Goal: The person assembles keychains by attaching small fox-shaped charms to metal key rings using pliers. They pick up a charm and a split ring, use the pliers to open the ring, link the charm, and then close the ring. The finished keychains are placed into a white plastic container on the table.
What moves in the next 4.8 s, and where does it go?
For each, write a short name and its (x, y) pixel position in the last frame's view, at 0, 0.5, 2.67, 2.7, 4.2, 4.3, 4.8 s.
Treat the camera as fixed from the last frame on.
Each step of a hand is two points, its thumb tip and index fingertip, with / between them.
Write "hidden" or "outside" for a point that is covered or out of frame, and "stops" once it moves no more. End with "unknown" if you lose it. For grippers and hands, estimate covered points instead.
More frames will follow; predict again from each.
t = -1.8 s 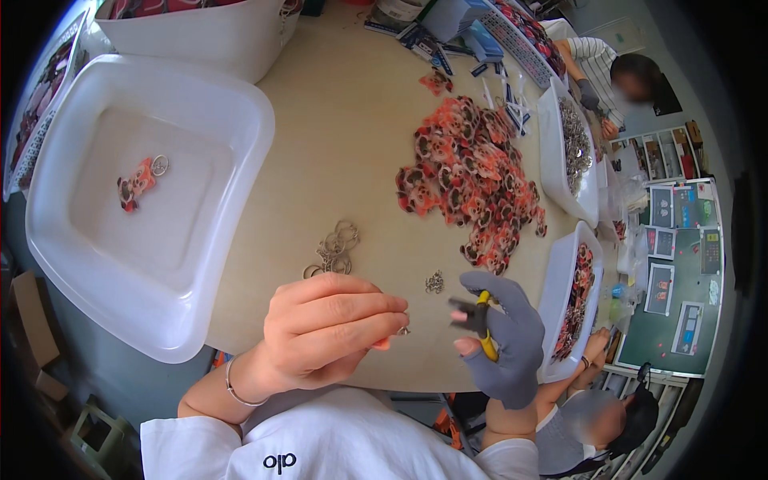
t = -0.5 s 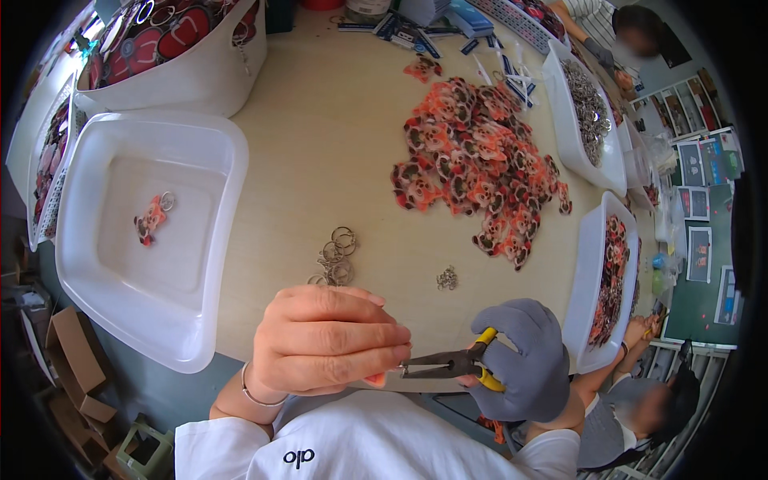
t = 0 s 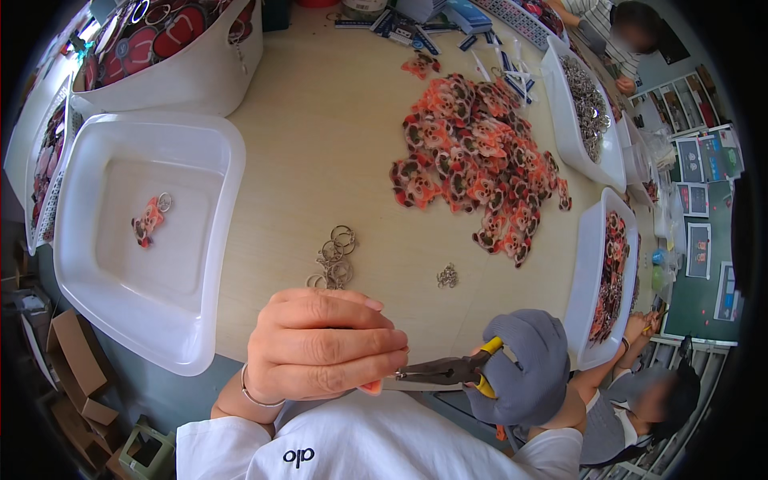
yellow-handled pliers: (463, 370) (466, 368) (480, 242) (483, 239) (453, 210) (450, 222) (418, 236)
fox charm with key ring: (375, 386) (373, 393) (163, 220) stops
fox charm: hidden hidden (424, 265) (421, 263) (370, 257) (373, 263) (385, 278)
right hand: (469, 378)/(481, 361) (471, 364)/(484, 357) (463, 267)/(465, 260) (464, 266)/(469, 258) (445, 234)/(455, 227) (437, 251)/(446, 243) (424, 274)/(425, 262)

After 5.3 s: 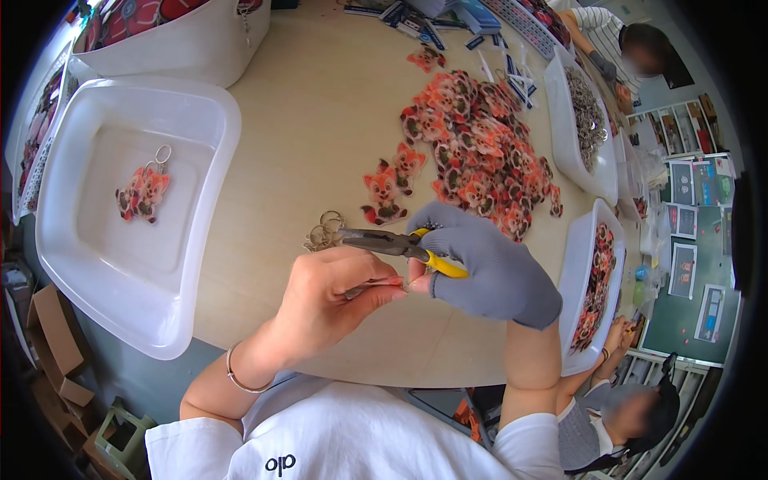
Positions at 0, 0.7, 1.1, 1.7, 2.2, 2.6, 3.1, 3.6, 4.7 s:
yellow-handled pliers: (408, 246) (417, 234) (341, 186) (402, 192) (384, 226) (410, 221) (456, 206) (467, 212) (452, 326)
fox charm: (377, 283) (314, 265) (275, 253) (308, 256) (337, 272) (315, 271) (346, 282) (350, 284) (358, 341)
metal key ring with chain: hidden hidden (333, 226) (372, 228) (376, 265) (374, 245) (403, 246) (410, 253) hidden
small metal jump ring: (404, 284) (342, 258) (303, 233) (343, 243) (360, 254) (358, 262) (378, 268) (383, 273) (385, 322)
left hand: (395, 294)/(389, 282) (334, 265)/(333, 260) (302, 241)/(294, 238) (335, 253)/(331, 246) (357, 270)/(358, 260) (351, 273)/(355, 263) (367, 280)/(369, 274) (373, 280)/(374, 275) (361, 320)/(372, 310)
right hand: (418, 284)/(423, 270) (398, 270)/(409, 254) (344, 223)/(360, 205) (382, 224)/(393, 227) (379, 265)/(385, 247) (385, 250)/(387, 245) (413, 247)/(404, 256) (420, 254)/(416, 264) (450, 336)/(465, 314)

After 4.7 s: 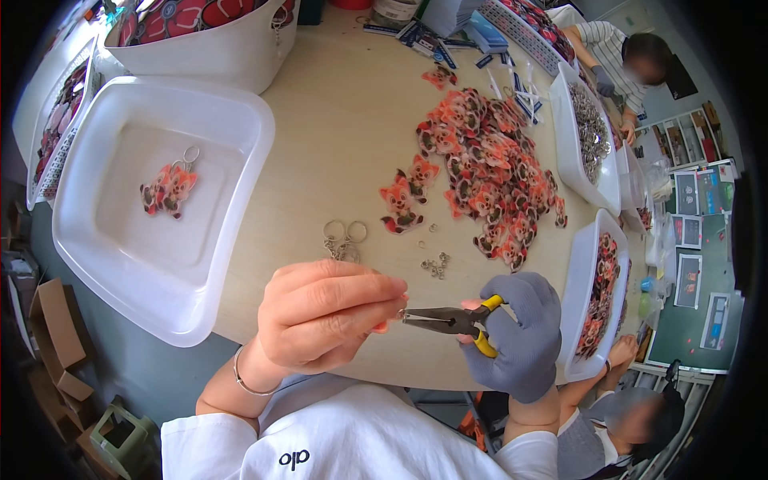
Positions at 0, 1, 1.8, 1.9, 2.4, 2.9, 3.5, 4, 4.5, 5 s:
yellow-handled pliers: (463, 322) (453, 350) (454, 350) (455, 347) (443, 354) (428, 193) (446, 183) (436, 220) (454, 226) (441, 252)
fox charm: (379, 326) (374, 351) (374, 343) (376, 341) (368, 347) (269, 260) (195, 174) stops
fox charm: (400, 204) (400, 204) (400, 204) (400, 204) (400, 204) (400, 204) (419, 204) (354, 218) (384, 257) (389, 265)
small metal jump ring: (402, 314) (402, 344) (400, 337) (401, 337) (399, 337) hidden hidden hidden hidden hidden
left hand: (383, 307)/(393, 299) (392, 333)/(402, 329) (393, 327)/(394, 324) (395, 326)/(395, 322) (376, 340)/(386, 336) (167, 172)/(167, 169) (387, 269)/(372, 207) (342, 199)/(357, 204) (394, 243)/(406, 240) (411, 259)/(416, 256)
right hand: (461, 332)/(475, 310) (435, 363)/(457, 346) (440, 364)/(466, 354) (440, 362)/(468, 353) (433, 371)/(461, 364) (410, 231)/(440, 218) (427, 218)/(442, 212) (429, 244)/(436, 234) (427, 253)/(440, 242) (425, 271)/(440, 258)

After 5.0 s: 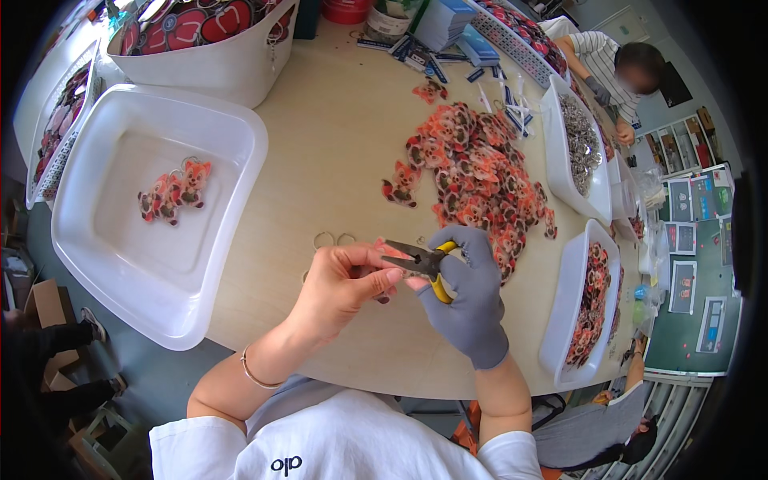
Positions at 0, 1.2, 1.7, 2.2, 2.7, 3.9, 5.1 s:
yellow-handled pliers: (428, 264) (430, 247) (423, 252) (415, 279) (365, 229) (369, 254) (438, 257)
fox charm: (378, 276) (378, 282) (385, 289) (347, 293) (311, 295) (318, 296) (356, 299)
metal key ring with chain: hidden hidden hidden hidden hidden (367, 269) (408, 289)
small metal jump ring: hidden (409, 279) (412, 293) (409, 294) (338, 285) (346, 285) (387, 292)
left hand: (399, 270)/(405, 267) (403, 287)/(395, 279) (402, 297)/(392, 289) (398, 299)/(398, 294) (322, 288)/(325, 285) (333, 289)/(334, 284) (375, 297)/(367, 294)
right hand: (413, 283)/(427, 270) (420, 279)/(426, 272) (421, 290)/(427, 282) (422, 293)/(429, 283) (365, 265)/(373, 245) (375, 278)/(386, 264) (413, 289)/(410, 286)

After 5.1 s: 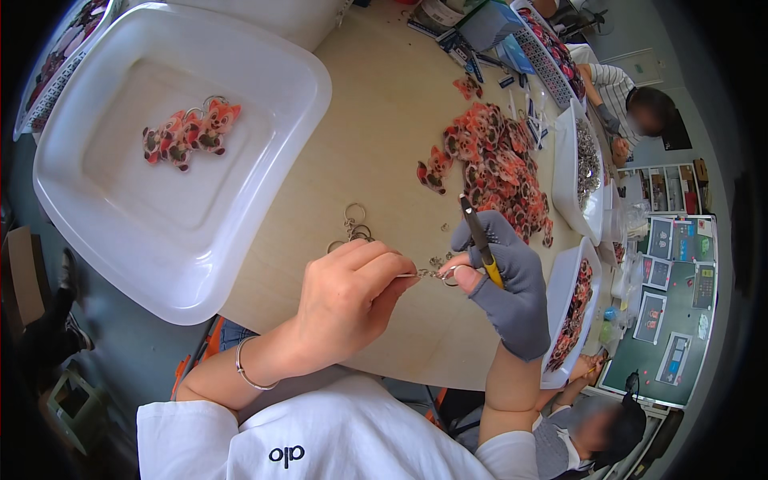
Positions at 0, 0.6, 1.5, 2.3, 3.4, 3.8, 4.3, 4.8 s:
yellow-handled pliers: (482, 246) (479, 286) (454, 349) (562, 253) (507, 245) (451, 210) (459, 216) (451, 204)
fox charm: (401, 277) (415, 295) (423, 318) (206, 126) hidden hidden hidden hidden
fox charm: hidden hidden hidden hidden (489, 162) (456, 135) (442, 153) (442, 153)
fox charm: hidden hidden hidden hidden (472, 246) (443, 226) (412, 226) (397, 215)
small metal jump ring: (422, 274) (422, 305) (410, 346) hidden hidden hidden hidden hidden
left hand: (406, 278)/(404, 274) (399, 298)/(410, 295) (415, 326)/(424, 329) (185, 129)/(193, 114) (471, 208)/(488, 189) (462, 138)/(459, 131) (423, 226)/(422, 208) (409, 216)/(405, 194)
right hand: (455, 274)/(449, 270) (456, 318)/(465, 295) (438, 362)/(472, 355) (538, 252)/(533, 249) (486, 249)/(494, 243) (439, 232)/(448, 223) (444, 235)/(451, 232) (440, 226)/(450, 217)

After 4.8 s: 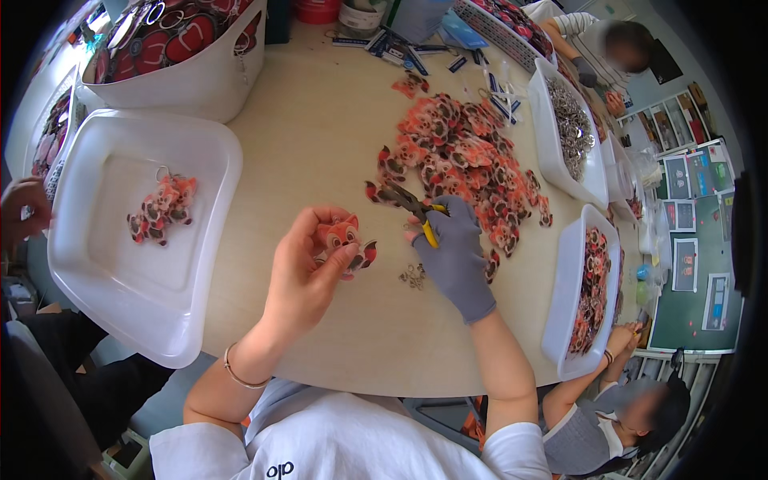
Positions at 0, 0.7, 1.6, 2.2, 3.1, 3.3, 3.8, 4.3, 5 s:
yellow-handled pliers: (420, 211) (421, 236) (422, 240) (451, 247) (438, 252) (441, 248) (371, 242) (317, 231) (459, 242)
fox charm: (344, 244) (370, 259) (373, 268) (384, 277) (397, 296) (367, 303) (298, 317) (282, 299) (368, 308)
metal key ring with chain: hidden hidden hidden hidden hidden hidden hidden (327, 250) (422, 285)
small metal jump ring: hidden hidden hidden (407, 261) (413, 297) (407, 290) (320, 303) (306, 280) (402, 291)
left hand: (355, 242)/(350, 220) (383, 261)/(377, 260) (389, 255)/(390, 255) (394, 278)/(388, 271) (404, 302)/(392, 301) (398, 300)/(388, 299) (316, 311)/(317, 307) (299, 285)/(299, 282) (393, 303)/(391, 297)
right hand: (414, 236)/(422, 224) (405, 261)/(418, 252) (396, 256)/(404, 250) (412, 264)/(420, 257) (415, 290)/(421, 281) (412, 285)/(417, 274) (352, 278)/(363, 262) (329, 254)/(338, 238) (436, 282)/(426, 287)

